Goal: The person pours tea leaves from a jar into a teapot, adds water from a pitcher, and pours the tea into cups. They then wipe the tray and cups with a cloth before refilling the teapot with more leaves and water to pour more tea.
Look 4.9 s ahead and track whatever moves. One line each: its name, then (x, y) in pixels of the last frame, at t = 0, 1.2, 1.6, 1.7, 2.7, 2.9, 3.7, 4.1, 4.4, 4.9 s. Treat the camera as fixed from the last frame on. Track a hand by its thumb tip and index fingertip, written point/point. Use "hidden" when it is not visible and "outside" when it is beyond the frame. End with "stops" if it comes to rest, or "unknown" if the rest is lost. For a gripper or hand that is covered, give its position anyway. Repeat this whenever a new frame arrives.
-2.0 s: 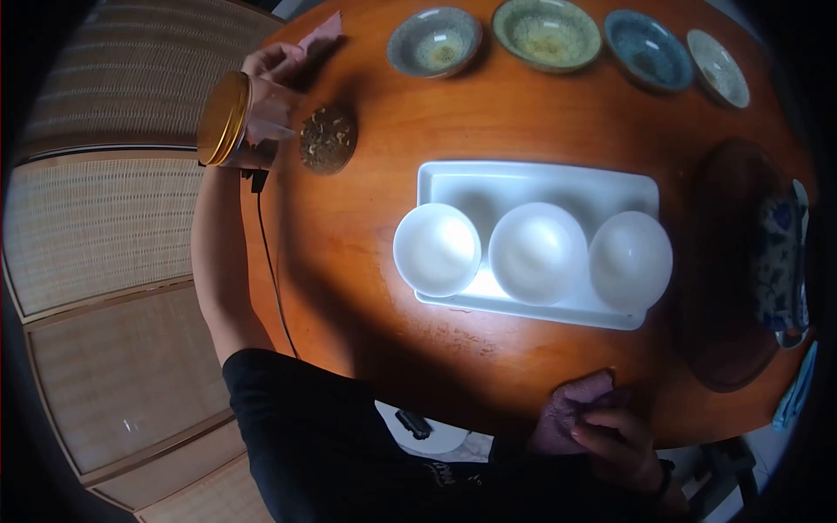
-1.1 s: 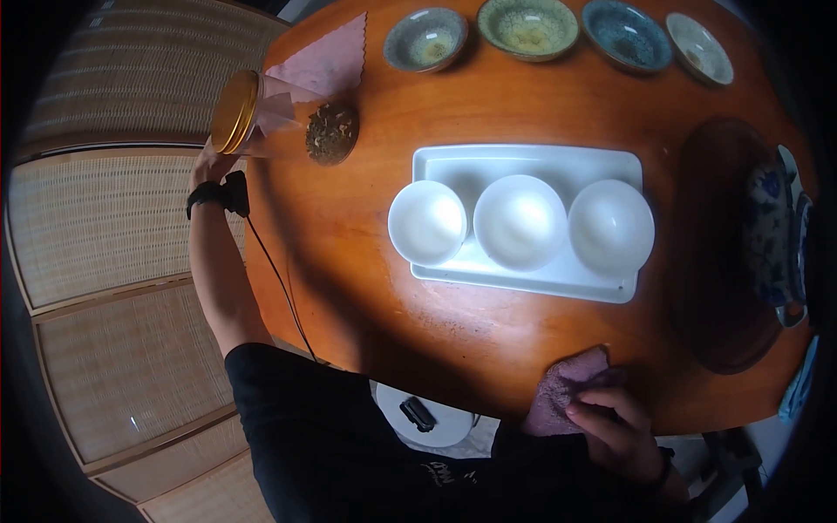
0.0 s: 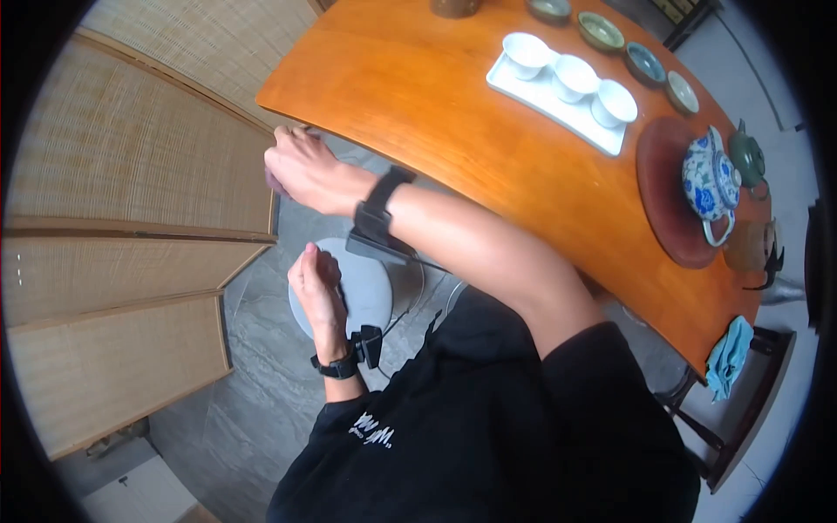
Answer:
purple and grey cloth: (275, 177) (567, 172) (393, 70) (408, 28) (479, 122) (467, 119) (454, 43) (454, 57) (432, 83) (407, 37)
left hand: (306, 241)/(316, 274) (397, 209)/(398, 238) (378, 215)/(386, 230) (352, 243)/(362, 256) (478, 191)/(489, 159) (470, 167)/(465, 134) (459, 57)/(478, 41) (458, 67)/(469, 57) (424, 84)/(437, 76) (412, 47)/(398, 49)
right hand: (299, 161)/(287, 168) (566, 193)/(570, 182) (397, 94)/(401, 61) (386, 50)/(405, 23) (463, 180)/(476, 134) (493, 192)/(494, 145) (638, 296)/(637, 274) (639, 296)/(638, 273) (637, 299)/(639, 277) (692, 317)/(697, 299)

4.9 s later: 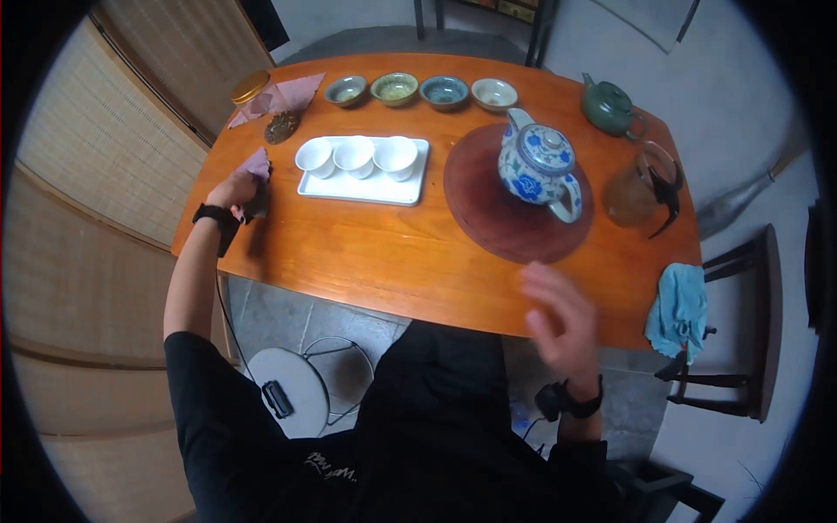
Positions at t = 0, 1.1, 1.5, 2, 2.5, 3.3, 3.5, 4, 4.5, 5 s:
clear jar of tea leaves: (269, 112) (269, 112) (269, 112) (269, 112) (269, 111) (260, 92) (256, 93) (436, 273) (459, 287) (443, 344)
gold jar lid: (250, 88) (250, 88) (250, 88) (250, 88) (252, 87) (240, 67) (222, 57) (487, 266) (518, 278) (520, 352)
blue and white teapot lid: (547, 148) (547, 148) (545, 147) (617, 245) (609, 259) stops
left hand: (257, 182)/(251, 186) (258, 104)/(255, 121) (487, 190)/(475, 188) (213, 120)/(215, 115) (268, 119)/(259, 109) (266, 93)/(250, 76) (254, 93)/(241, 70) (454, 337)/(463, 223) (475, 338)/(482, 225) (417, 398)/(501, 331)
right hand: (531, 313)/(528, 293) (580, 173)/(594, 171) (547, 139)/(564, 137) (629, 247)/(619, 239) (615, 265)/(609, 249) (632, 285)/(626, 276) (636, 281)/(633, 276) (474, 271)/(507, 206) (489, 328)/(493, 244) (540, 406)/(485, 405)

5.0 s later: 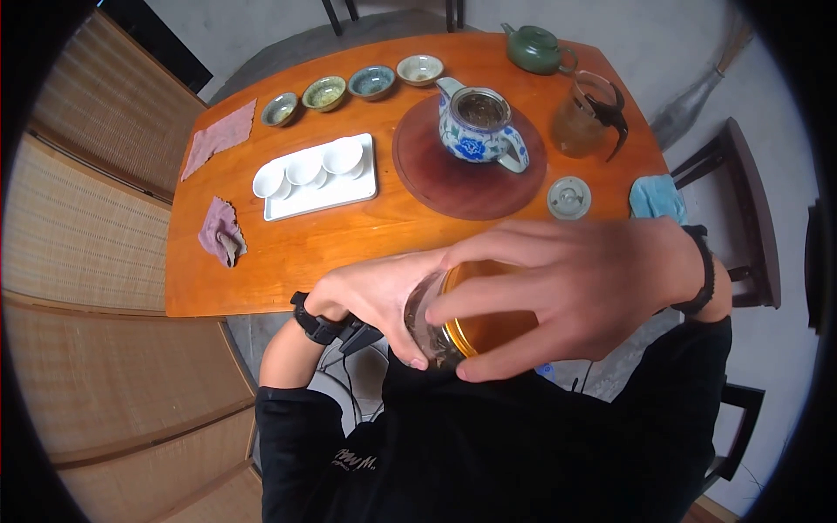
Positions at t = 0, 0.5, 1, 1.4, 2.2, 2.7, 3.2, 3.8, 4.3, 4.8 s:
clear jar of tea leaves: (434, 320) (447, 321) (434, 366) (447, 392) (409, 97) (415, 88) (409, 89) (426, 202) (380, 313) (323, 307)
gold jar lid: (490, 311) (500, 314) (469, 361) (493, 375) (613, 233) (592, 254) (594, 247) (488, 170) (386, 306) (311, 309)
left hand: (426, 375)/(483, 293) (437, 382)/(488, 291) (430, 403)/(481, 324) (401, 425)/(485, 369) (400, 125)/(416, 50) (403, 113)/(426, 47) (396, 113)/(421, 51) (430, 275)/(400, 151) (387, 366)/(407, 270) (359, 313)/(295, 258)
right hand: (536, 351)/(482, 363) (517, 381)/(446, 326) (490, 385)/(458, 386) (505, 406)/(466, 408) (593, 253)/(603, 202) (575, 282)/(582, 230) (574, 274)/(582, 219) (512, 244)/(425, 176) (437, 351)/(379, 356) (311, 341)/(270, 297)

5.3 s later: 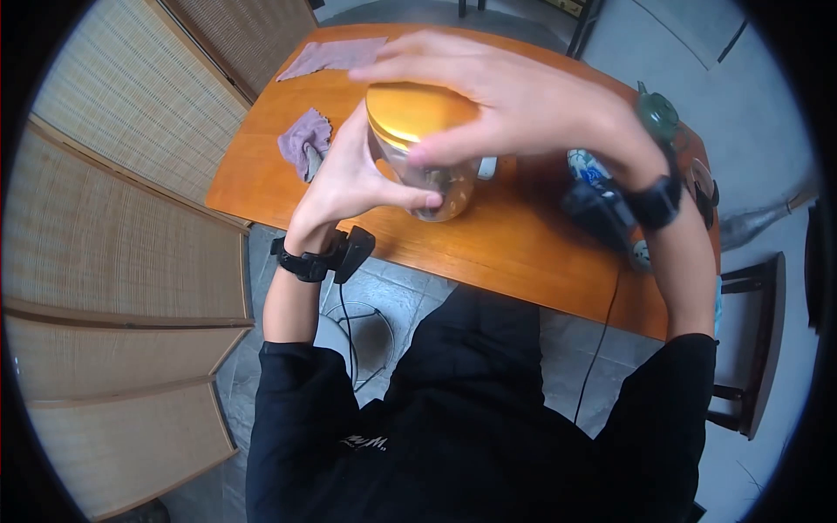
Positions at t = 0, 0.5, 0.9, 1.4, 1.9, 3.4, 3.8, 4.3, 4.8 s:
clear jar of tea leaves: (429, 167) (357, 51) (351, 60) (367, 64) stops
gold jar lid: (418, 112) outside (336, 31) (346, 37) stops
glass pitcher with black handle: (702, 190) (702, 190) (702, 190) (702, 190) (698, 200) (664, 161) stops
left hand: (438, 194)/(415, 92) (381, 52)/(338, 18) (364, 64)/(338, 43) (339, 60)/(321, 52) (527, 172)/(497, 189) (492, 236)/(469, 255) stops
right hand: (414, 146)/(361, 64) (405, 19)/outside (727, 242)/(735, 232) (698, 239)/(700, 228) (703, 213)/(704, 220) (672, 178)/(672, 171) stops

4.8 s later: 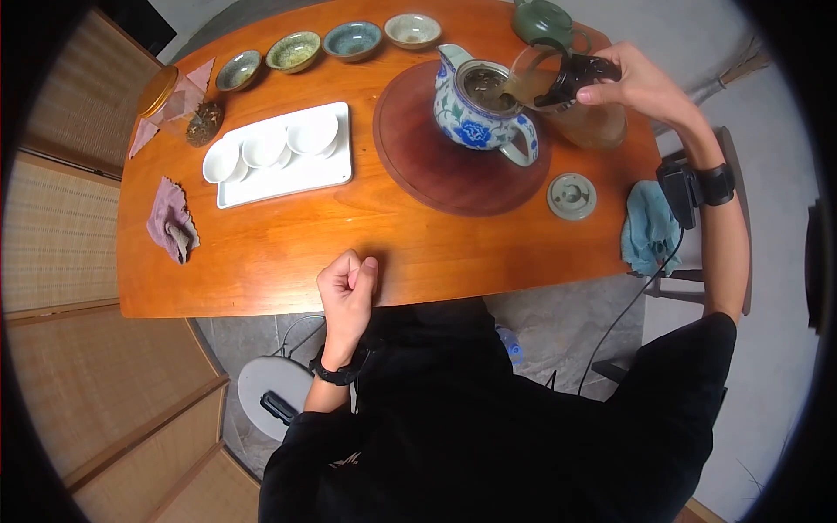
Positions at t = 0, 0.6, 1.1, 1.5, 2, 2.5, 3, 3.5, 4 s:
blue and white teapot lid: (572, 196) (572, 196) (572, 196) (572, 196) (573, 197) (566, 192) (587, 94) (492, 83) (491, 88)
glass pitcher with black handle: (569, 93) (569, 96) (608, 108) (634, 120) (644, 114) stops
right hand: (582, 98)/(587, 92) (583, 95)/(589, 92) (635, 106)/(642, 115) (642, 121)/(645, 129) (584, 215)/(597, 182) (563, 204)/(585, 180) (596, 116)/(603, 96) (501, 81)/(494, 64) (499, 77)/(496, 63)

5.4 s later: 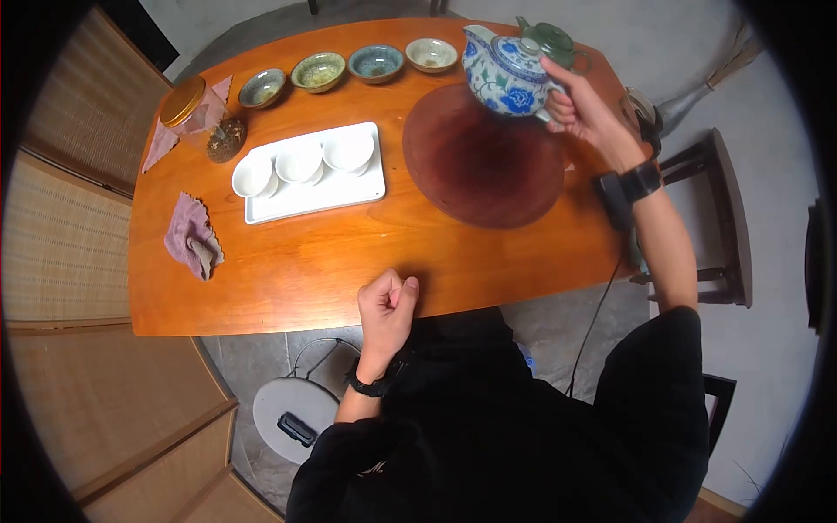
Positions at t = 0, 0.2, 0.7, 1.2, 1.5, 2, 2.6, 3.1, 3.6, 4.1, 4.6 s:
blue and white floral teapot: (509, 77) (501, 66) (495, 56) (492, 53) (493, 49) (493, 44) (492, 43) (500, 55) (507, 56) (450, 49) (434, 37)
blue and white teapot lid: (522, 55) (509, 44) (492, 33) (485, 32) (481, 27) (475, 27) (473, 27) (492, 33) (514, 35) (445, 25) (415, 19)
right hand: (544, 56)/(578, 99) (531, 38)/(572, 73) (508, 25)/(549, 47) (498, 21)/(542, 36) (489, 16)/(517, 39) (478, 15)/(507, 34) (474, 14)/(501, 33) (506, 22)/(548, 38) (534, 30)/(569, 62) (462, 11)/(516, 29) (416, 6)/(456, 16)

